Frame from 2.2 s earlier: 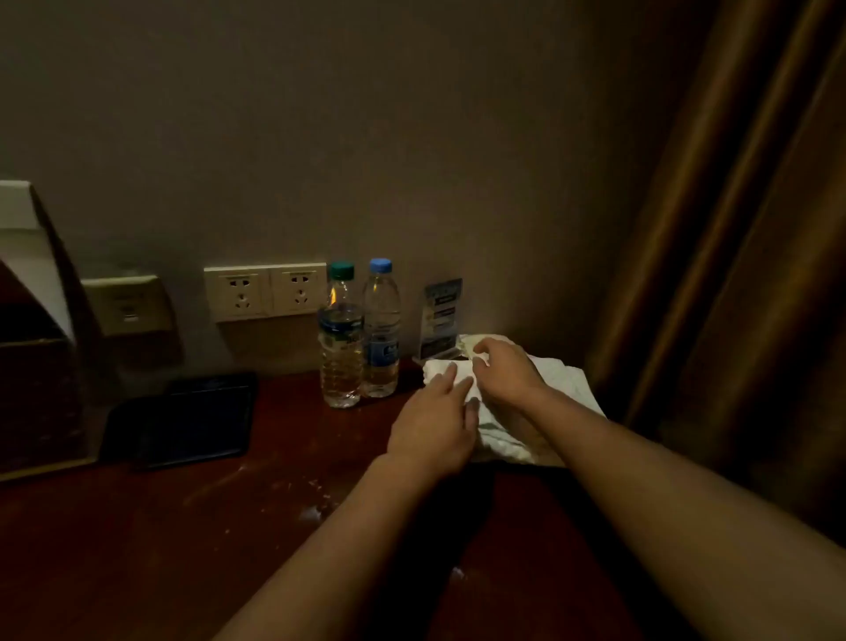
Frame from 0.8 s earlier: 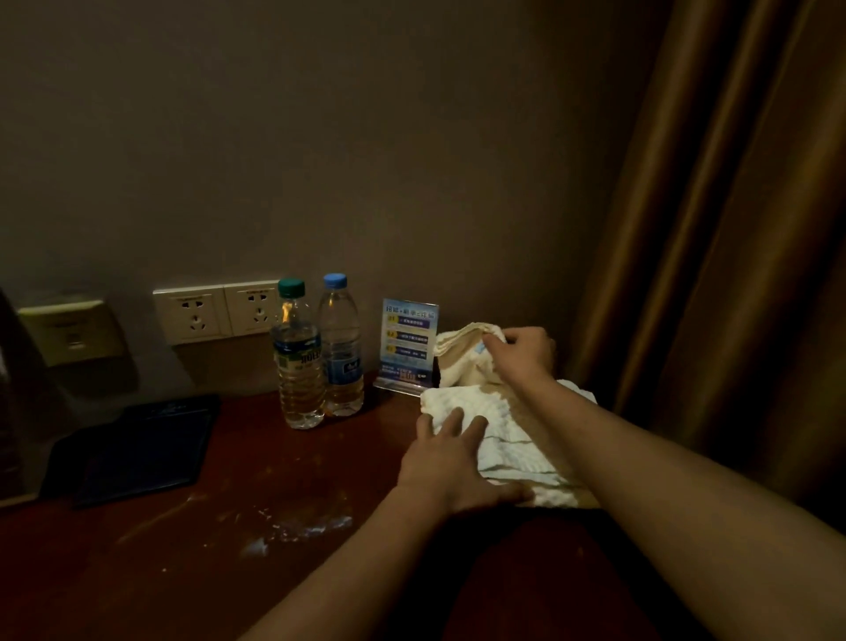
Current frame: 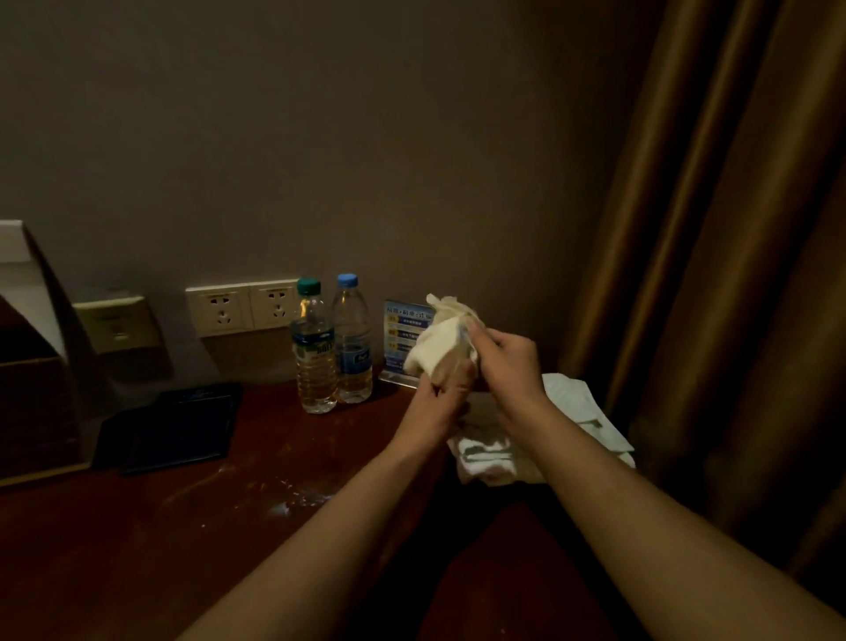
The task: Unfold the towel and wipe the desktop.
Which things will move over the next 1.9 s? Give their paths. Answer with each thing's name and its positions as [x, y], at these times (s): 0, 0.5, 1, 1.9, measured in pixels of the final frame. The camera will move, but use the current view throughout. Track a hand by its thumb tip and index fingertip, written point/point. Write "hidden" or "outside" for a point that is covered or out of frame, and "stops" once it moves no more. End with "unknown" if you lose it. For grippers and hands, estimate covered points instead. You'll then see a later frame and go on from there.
plain cream towel: [442, 341] [442, 428] [473, 459] [467, 467]
left hand: [478, 353]/[463, 366] [400, 415]/[415, 420] [434, 406]/[441, 422] [443, 324]/[457, 355]
right hand: [467, 322]/[456, 338] [485, 389]/[470, 401] [522, 391]/[505, 394] [467, 437]/[463, 428]

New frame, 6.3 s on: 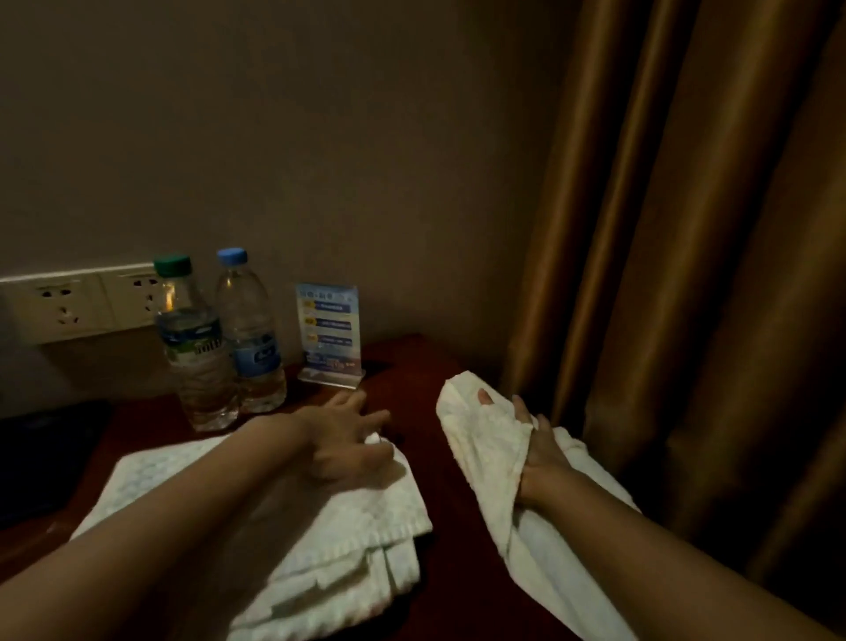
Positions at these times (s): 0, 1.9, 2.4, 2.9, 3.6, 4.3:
plain cream towel: [522, 496] [426, 409] [434, 422] [443, 439] [428, 412] [461, 463]
folded white waffle towel: [291, 529] [286, 528] [286, 528] [286, 528] [286, 528] [273, 528]
blue acrylic sign stand: [329, 334] [322, 329] [320, 329] stops
left hand: [406, 452]/[391, 417] [347, 380]/[365, 393] [342, 382]/[356, 384] [321, 376]/[340, 395] [326, 373]/[343, 390] [367, 468]/[331, 416]
right hand: [485, 417]/[495, 388] [375, 411]/[380, 370] unknown

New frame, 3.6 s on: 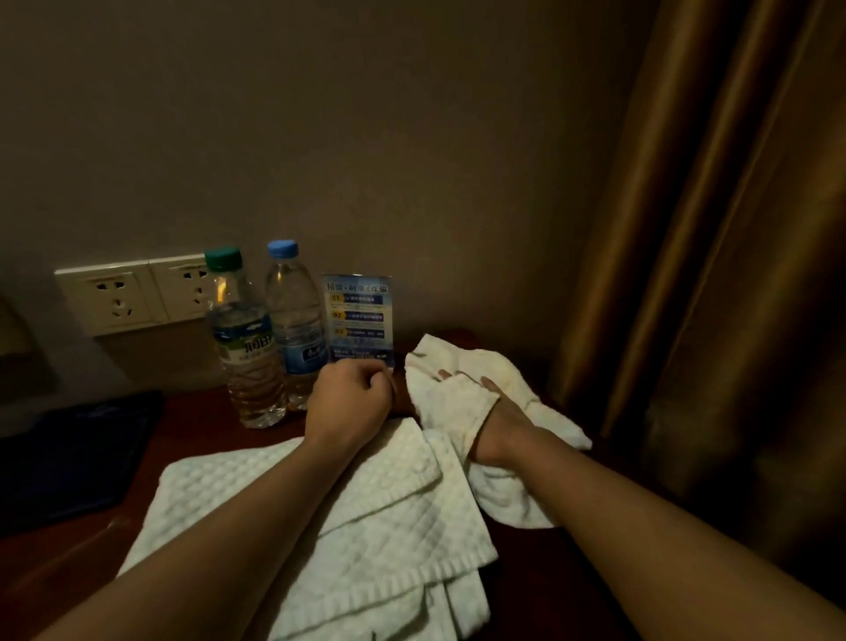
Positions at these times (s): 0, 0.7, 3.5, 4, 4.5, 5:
plain cream towel: [482, 416] [522, 476] hidden hidden [586, 603] [483, 548]
folded white waffle towel: [337, 529] [323, 527] [484, 362] [477, 348] stops
left hand: [378, 372]/[395, 391] [426, 480]/[383, 418] [530, 360]/[532, 332] [517, 369]/[496, 343] [491, 604]/[463, 511] [362, 602]/[361, 505]
right hand: [418, 416]/[435, 378] [435, 503]/[451, 418] unknown

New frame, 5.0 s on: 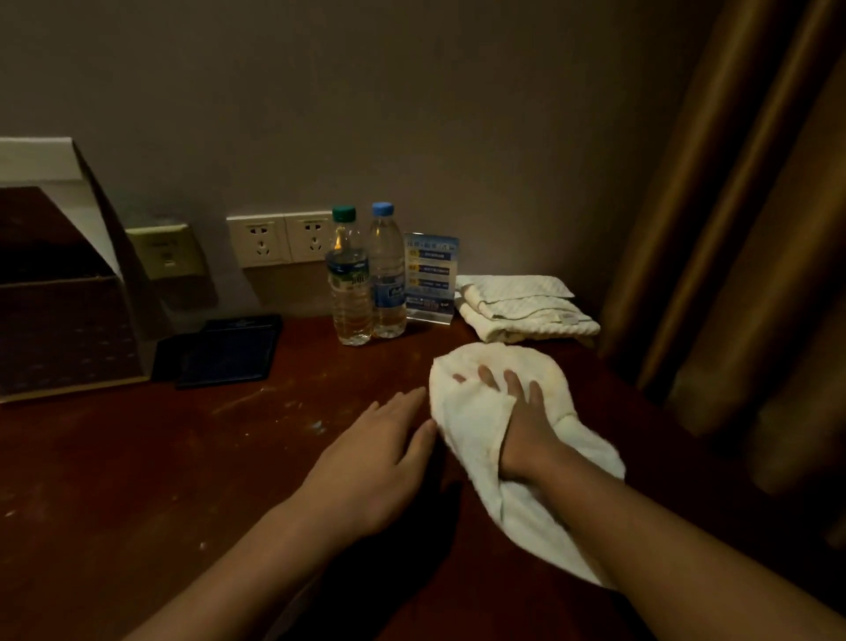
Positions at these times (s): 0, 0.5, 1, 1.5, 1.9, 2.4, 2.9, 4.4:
plain cream towel: [516, 443] [533, 458] [497, 408] [482, 395] [480, 400] [478, 405] stops
green-capped water bottle: [349, 278] [349, 278] [344, 268] [311, 270] [270, 257] stops
blue-capped water bottle: [386, 271] [386, 271] [386, 271] [386, 271] [384, 269] [381, 275] [336, 275] [329, 269]
left hand: [440, 417]/[438, 375] [434, 360]/[429, 332] [366, 292]/[307, 259] [330, 305]/[307, 274] [385, 315]/[362, 263] [394, 313]/[370, 290] [353, 313]/[329, 296] [426, 258]/[434, 246]
right hand: [460, 449]/[462, 371] [476, 445]/[485, 361] [435, 409]/[454, 340] [421, 395]/[434, 342] [405, 396]/[430, 360] [418, 397]/[428, 337] [414, 400]/[427, 342] [421, 403]/[436, 369]

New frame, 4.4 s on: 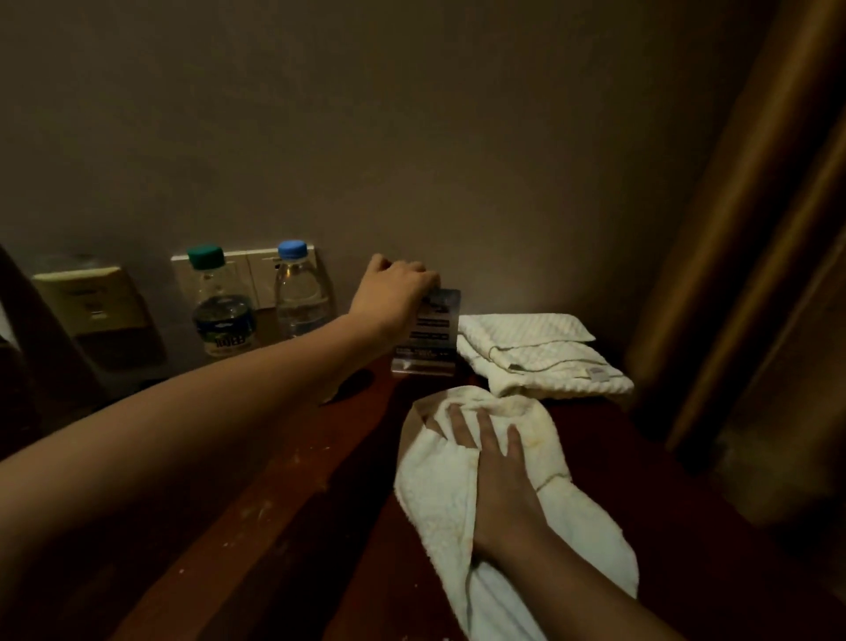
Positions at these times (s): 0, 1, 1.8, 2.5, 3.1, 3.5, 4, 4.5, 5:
plain cream towel: [500, 502] [462, 489] [431, 416] [497, 548] [425, 440] [413, 425] [488, 520] outside [537, 580]
blue acrylic sign stand: [428, 330] [143, 390] [152, 388] [134, 389] stops
left hand: [424, 303]/[433, 288] [117, 366]/[134, 314] [154, 350]/[134, 302] [452, 478]/[453, 467] [355, 453]/[360, 400] [323, 477]/[349, 417] [402, 587]/[423, 478] outside/[439, 534] [335, 580]/[341, 487]
right hand: [421, 498]/[438, 442] [398, 488]/[396, 400] [388, 414]/[399, 347] [409, 552]/[417, 468] [360, 447]/[363, 379] [359, 424]/[367, 364] [414, 520]/[422, 438] outside [453, 553]/[457, 463]

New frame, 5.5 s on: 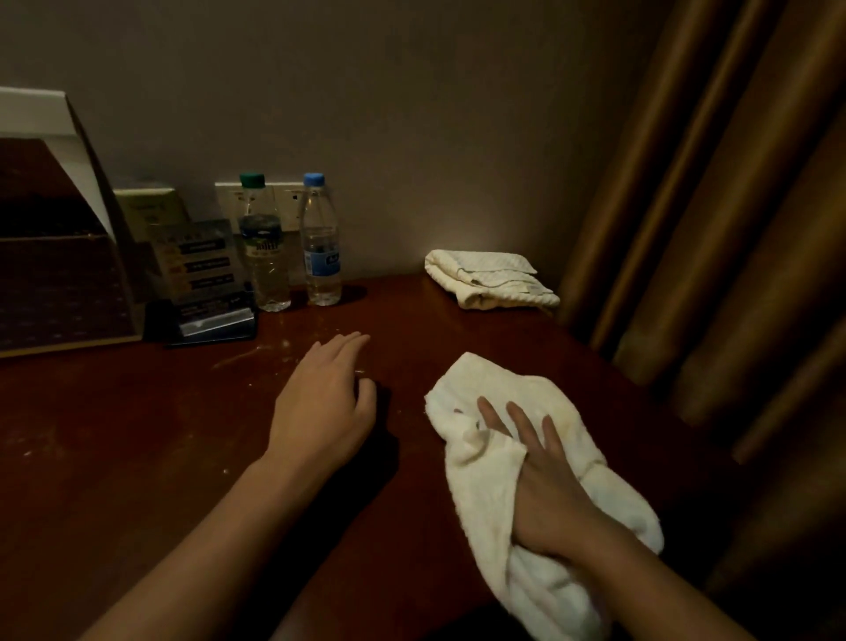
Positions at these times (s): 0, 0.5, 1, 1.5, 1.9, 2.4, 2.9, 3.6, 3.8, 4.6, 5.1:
plain cream towel: [529, 482] [515, 474] [440, 370] [476, 400] [498, 496] [405, 414] [384, 385] [456, 480] [422, 453] [374, 408] [453, 488]
left hand: [365, 369]/[365, 323] [369, 381]/[367, 343] [379, 375]/[376, 325] [380, 380]/[371, 316] [334, 350]/[312, 282] [238, 326]/[200, 263] [231, 334]/[196, 271] [230, 338]/[210, 282] [240, 338]/[222, 289] [223, 349]/[214, 320] [203, 335]/[200, 319]
right hand: [467, 502]/[460, 419] [440, 493]/[447, 400] [388, 360]/[398, 306] [416, 409]/[432, 334] [430, 526]/[437, 427] [345, 383]/[356, 325] [327, 367]/[332, 318] [380, 479]/[401, 441] [354, 446]/[366, 374] [302, 400]/[312, 350] [382, 497]/[394, 474]

